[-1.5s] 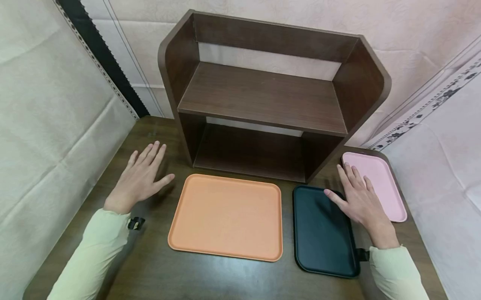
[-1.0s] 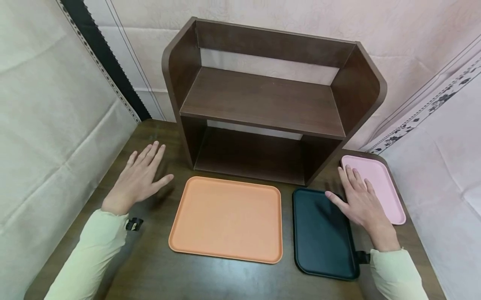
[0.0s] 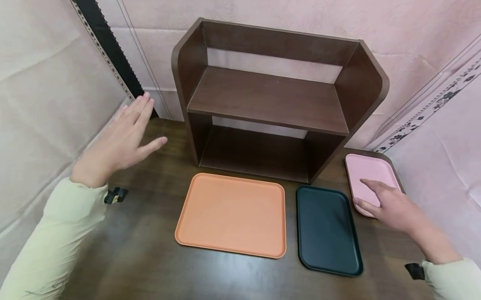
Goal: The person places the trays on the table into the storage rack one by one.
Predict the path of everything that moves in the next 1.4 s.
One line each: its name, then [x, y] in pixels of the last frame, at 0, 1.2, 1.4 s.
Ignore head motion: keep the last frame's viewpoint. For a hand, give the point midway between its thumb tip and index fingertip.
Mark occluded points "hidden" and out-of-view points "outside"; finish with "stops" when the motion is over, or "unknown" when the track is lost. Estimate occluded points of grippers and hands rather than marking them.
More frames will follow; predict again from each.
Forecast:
left hand: [158, 120] [180, 58] [183, 58]

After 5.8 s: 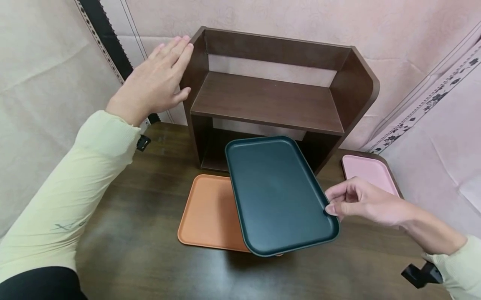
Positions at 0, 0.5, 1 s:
dark green tray: [277, 193] [266, 168] [244, 136]
right hand: [332, 214] [310, 190] [287, 162]

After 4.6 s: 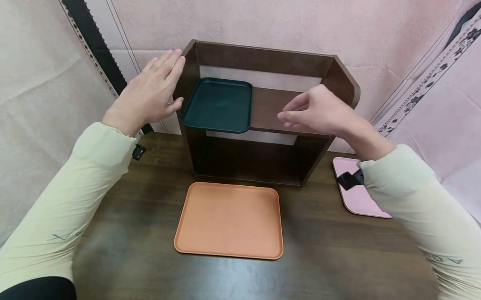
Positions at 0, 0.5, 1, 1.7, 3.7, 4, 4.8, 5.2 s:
right hand: [279, 117] [341, 132] [382, 153] [396, 185] [387, 218] stops

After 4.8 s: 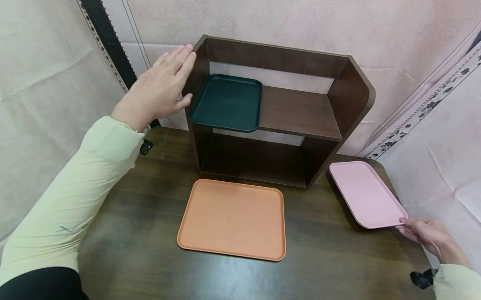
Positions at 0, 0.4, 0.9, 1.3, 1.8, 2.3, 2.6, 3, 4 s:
pink tray: [367, 194] [363, 200] [358, 214] [348, 221] [334, 229] [322, 224] [315, 216] [314, 209] hidden
right hand: [399, 222] [398, 225] [398, 233] unknown

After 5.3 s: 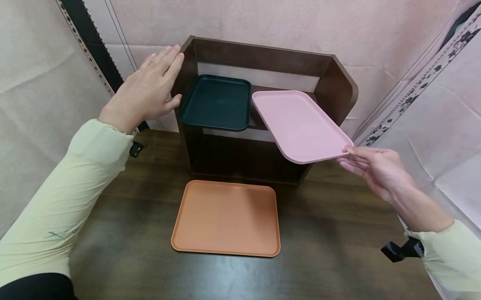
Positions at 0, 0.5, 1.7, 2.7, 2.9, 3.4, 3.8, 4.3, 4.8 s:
pink tray: [301, 125] [298, 115] [298, 110] stops
right hand: [344, 150] [333, 142] [322, 132] [332, 140] [347, 133] [359, 98] [346, 87] [341, 85] [341, 85]

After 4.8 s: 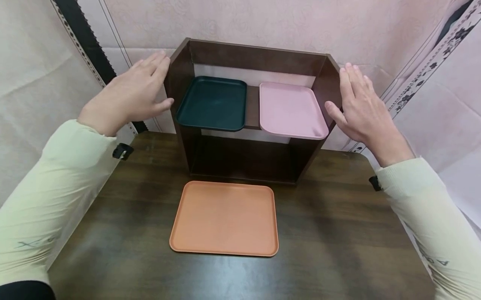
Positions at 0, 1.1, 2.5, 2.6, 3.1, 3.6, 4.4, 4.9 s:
left hand: [167, 79] [144, 148] [160, 214] [162, 219] [170, 234] [171, 236] [176, 232] [177, 230]

